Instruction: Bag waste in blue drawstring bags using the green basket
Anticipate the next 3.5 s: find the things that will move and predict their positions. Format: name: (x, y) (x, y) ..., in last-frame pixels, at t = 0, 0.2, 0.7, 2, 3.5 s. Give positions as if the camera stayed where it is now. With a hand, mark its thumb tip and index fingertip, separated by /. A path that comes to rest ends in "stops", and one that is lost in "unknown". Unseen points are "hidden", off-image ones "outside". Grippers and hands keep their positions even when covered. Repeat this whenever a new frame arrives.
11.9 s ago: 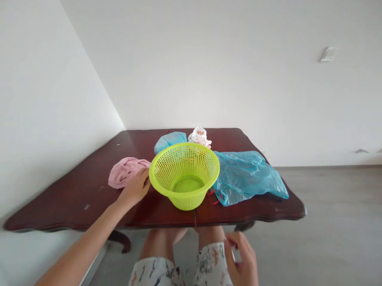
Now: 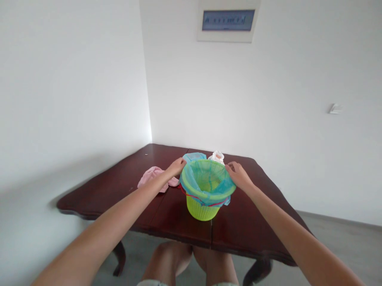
right hand: (225, 166)/(224, 169) (218, 172)/(216, 172) (219, 176)/(215, 184) (195, 189)/(198, 190) unknown

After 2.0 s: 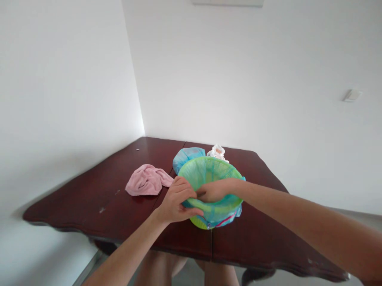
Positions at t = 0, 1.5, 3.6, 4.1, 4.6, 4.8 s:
crumpled white wrapper: (217, 153) hidden hidden outside (236, 225) (236, 225)
green plastic basket: (210, 193) (217, 203) stops
left hand: (204, 219)/(195, 202) (169, 179)/(173, 188) unknown

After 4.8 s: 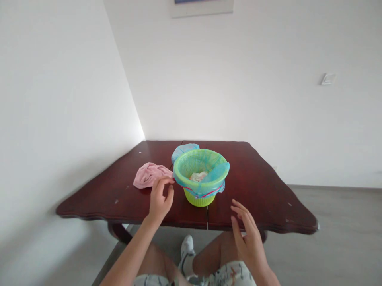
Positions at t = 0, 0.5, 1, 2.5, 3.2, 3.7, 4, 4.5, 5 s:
blue drawstring bag: (201, 172) (201, 171) (205, 175) (202, 181) (196, 206) (198, 205) (197, 200) (193, 213) (202, 200)
left hand: (172, 183)/(174, 182) (183, 187)/(184, 187) (182, 172)/(183, 175) (146, 176)/(134, 182) (201, 259)/(205, 243) (159, 250)/(173, 261) (129, 240)/(141, 236) outside (166, 204)/(170, 203)
right hand: (234, 219)/(230, 210) (223, 189)/(222, 190) (227, 180)/(230, 186) (254, 189)/(253, 190) (224, 238)/(220, 233) (234, 219)/(234, 216) (235, 210)/(233, 209) outside/(193, 263) (211, 240)/(214, 238)

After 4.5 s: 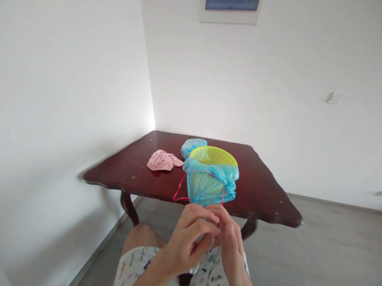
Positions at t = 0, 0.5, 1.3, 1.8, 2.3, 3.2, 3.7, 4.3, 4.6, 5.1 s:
blue drawstring bag: (210, 181) (210, 182) (214, 180) (223, 175) (215, 177) (217, 181) (219, 180) (212, 186) (215, 183) (219, 178)
left hand: (209, 235)/(217, 235) (181, 180)/(182, 182) (160, 160)/(164, 158) (217, 164)/(206, 134) unknown
right hand: (223, 228)/(207, 214) (216, 209)/(217, 211) (251, 188)/(257, 174) (240, 177)/(238, 159) (225, 191)/(217, 174) (208, 188)/(207, 186) (208, 184)/(206, 183) (214, 175)/(213, 181) (226, 178)/(224, 183) (214, 200)/(210, 196)

